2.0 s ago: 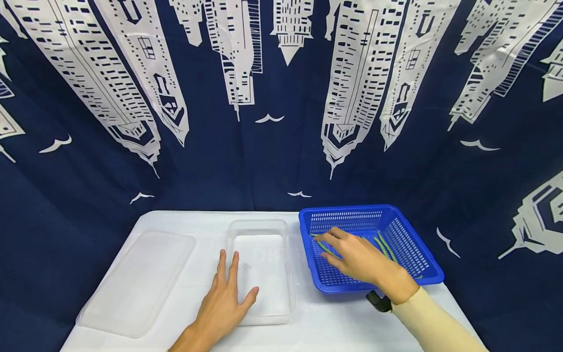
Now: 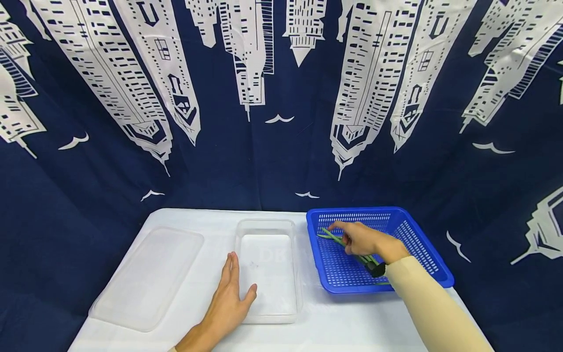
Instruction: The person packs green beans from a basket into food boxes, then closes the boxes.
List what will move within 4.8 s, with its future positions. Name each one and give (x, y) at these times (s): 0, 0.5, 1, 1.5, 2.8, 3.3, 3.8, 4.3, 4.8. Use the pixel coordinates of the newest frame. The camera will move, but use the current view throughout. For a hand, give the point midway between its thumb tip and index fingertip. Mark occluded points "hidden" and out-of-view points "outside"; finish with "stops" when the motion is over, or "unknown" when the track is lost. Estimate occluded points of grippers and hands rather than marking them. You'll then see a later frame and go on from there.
green bean: (344, 244) (332, 226) (307, 224) (283, 226) (266, 235) (267, 240) stops
right hand: (342, 242) (333, 226) (304, 223) (287, 227) (270, 231) (280, 226) (306, 221) (329, 228) (335, 242)

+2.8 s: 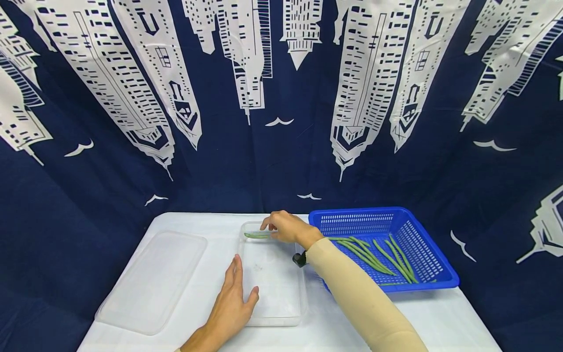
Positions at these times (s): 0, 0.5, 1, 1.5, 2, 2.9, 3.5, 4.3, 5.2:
green bean: (347, 240) (347, 240) (347, 240) (347, 240) (342, 239) (344, 244) (347, 233) (327, 218) (279, 226)
right hand: (272, 233) (282, 228) (307, 223) (331, 229) (337, 243) (340, 244) (340, 233) (321, 214) (278, 225)

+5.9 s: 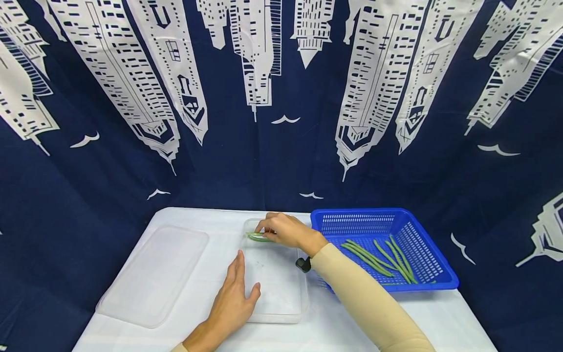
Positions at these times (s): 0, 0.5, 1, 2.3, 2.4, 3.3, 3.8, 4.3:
green bean: (267, 235) (272, 251) stops
green bean: (367, 253) (367, 253) (367, 253) hidden hidden (366, 251) (365, 250) (357, 243)
right hand: (266, 235) (269, 237) (277, 234) (345, 232) (350, 237) (362, 255) (361, 249) (352, 238)

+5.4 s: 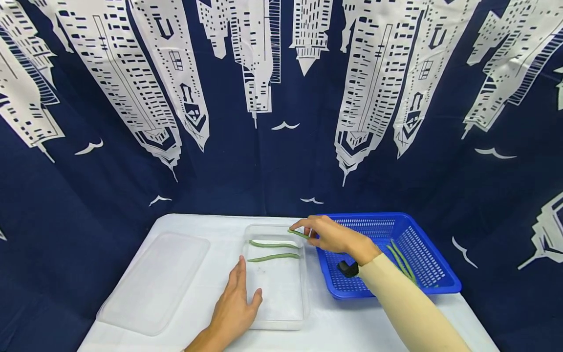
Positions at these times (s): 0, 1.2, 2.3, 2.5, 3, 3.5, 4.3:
green bean: (311, 240) (272, 251) (272, 262) stops
right hand: (305, 236) (267, 252) (270, 258) (273, 255) (289, 245) (322, 236) (357, 252)

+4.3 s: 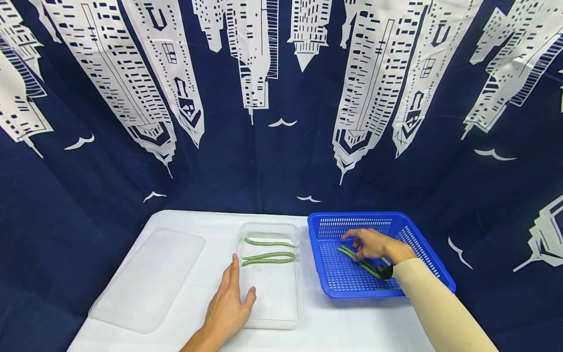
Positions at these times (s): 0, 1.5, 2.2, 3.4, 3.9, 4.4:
green bean: (363, 260) (362, 255) (346, 246) (298, 242) (274, 240) (267, 242)
right hand: (354, 251) (358, 250) (341, 241) (294, 240) (271, 240) (263, 239)

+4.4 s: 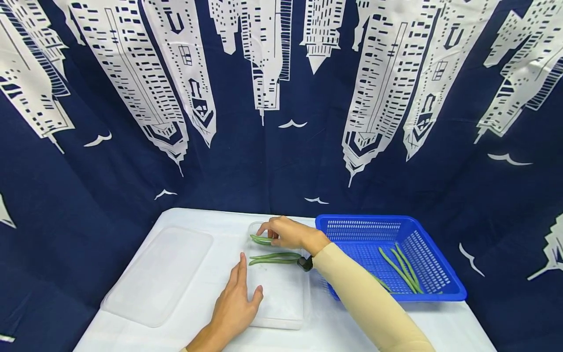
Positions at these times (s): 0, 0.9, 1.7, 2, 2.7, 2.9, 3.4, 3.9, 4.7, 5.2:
right hand: (271, 239) (275, 242) (301, 236) (322, 236) (355, 256) (358, 261) (359, 264) (359, 263) (357, 256) (352, 251)

